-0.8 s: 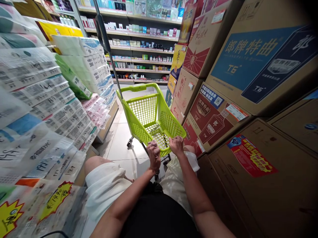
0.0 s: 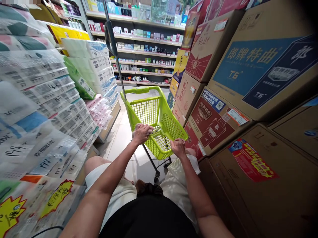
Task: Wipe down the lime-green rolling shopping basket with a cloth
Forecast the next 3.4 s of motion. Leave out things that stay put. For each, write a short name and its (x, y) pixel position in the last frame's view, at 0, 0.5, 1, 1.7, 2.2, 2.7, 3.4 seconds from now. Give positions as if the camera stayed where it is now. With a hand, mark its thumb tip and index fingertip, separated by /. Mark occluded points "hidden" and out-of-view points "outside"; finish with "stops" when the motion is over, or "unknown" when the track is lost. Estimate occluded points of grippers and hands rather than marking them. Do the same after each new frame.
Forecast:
lime-green rolling shopping basket: (154, 122) (151, 122) (149, 123) (143, 124) (138, 126) (136, 125) (140, 126)
mauve cleaning cloth: (144, 131) (142, 129) (141, 131) (127, 124) (124, 126) (131, 133) (127, 129)
left hand: (148, 135)/(154, 132) (147, 135)/(152, 131) (141, 135)/(147, 130) (133, 127)/(139, 123) (127, 130)/(133, 125) (138, 136)/(143, 132) (135, 133)/(139, 128)
right hand: (171, 141)/(172, 147) (169, 139)/(170, 146) (156, 149)/(156, 155) (165, 141)/(166, 148) (151, 138)/(156, 143) (148, 138)/(152, 142) (155, 133)/(159, 137)

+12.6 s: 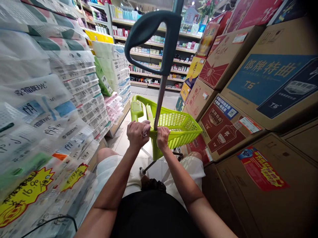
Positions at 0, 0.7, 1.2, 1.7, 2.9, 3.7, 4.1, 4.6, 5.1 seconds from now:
lime-green rolling shopping basket: (165, 126) (163, 121) (160, 120) (157, 118) (158, 121) (158, 120) (159, 121) stops
mauve cleaning cloth: (145, 129) (144, 127) (149, 124) (154, 131) (141, 134) (138, 127) (150, 131) (154, 115) (164, 123)
left hand: (149, 127)/(148, 128) (147, 128)/(148, 126) (164, 129)/(161, 131) (160, 137)/(159, 132) (142, 136)/(139, 134) (146, 123)/(135, 122) (151, 130)/(145, 125) (156, 118)/(156, 115) (164, 128)/(167, 120)
right hand: (160, 127)/(155, 131) (170, 124)/(165, 132) (181, 124)/(172, 128) (171, 131)/(165, 133) (175, 132)/(169, 136) (174, 132)/(170, 137) (178, 132)/(174, 137) (179, 130)/(175, 136) (188, 129)/(182, 135)

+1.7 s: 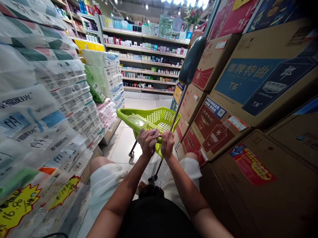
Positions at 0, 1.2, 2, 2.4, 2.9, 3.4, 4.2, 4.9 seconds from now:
mauve cleaning cloth: (149, 138) (135, 142) (132, 134) (144, 138) (148, 122) (158, 129) (137, 137) (138, 140)
left hand: (155, 143)/(154, 138) (136, 143)/(133, 141) (139, 130)/(128, 130) (146, 137)/(139, 132) (150, 124)/(149, 121) (159, 133)/(161, 125) (143, 136)/(138, 135) (132, 132)/(135, 131)
right hand: (165, 137)/(159, 139) (168, 137)/(164, 142) (168, 137)/(165, 143) (172, 137)/(168, 143) (173, 135)/(169, 141) (181, 133)/(177, 140) (171, 135)/(170, 133) (168, 135)/(168, 135)

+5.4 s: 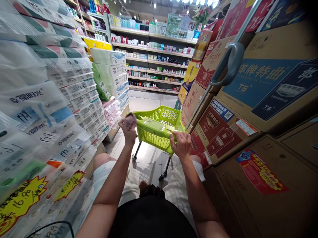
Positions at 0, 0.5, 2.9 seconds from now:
mauve cleaning cloth: (138, 130) (136, 121) (154, 159)
right hand: (171, 134)/(171, 134) (172, 132)/(172, 136) (161, 151)/(160, 150)

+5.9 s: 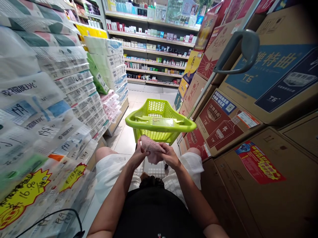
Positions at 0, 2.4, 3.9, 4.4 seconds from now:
mauve cleaning cloth: (152, 149) (138, 128) (159, 132) (142, 135)
left hand: (153, 152)/(150, 141) (138, 130)/(138, 129) (158, 134)/(162, 130) (142, 133)/(142, 127)
right hand: (155, 151)/(153, 147) (175, 125)/(172, 121) (178, 126)/(173, 130) (176, 126)/(171, 130)

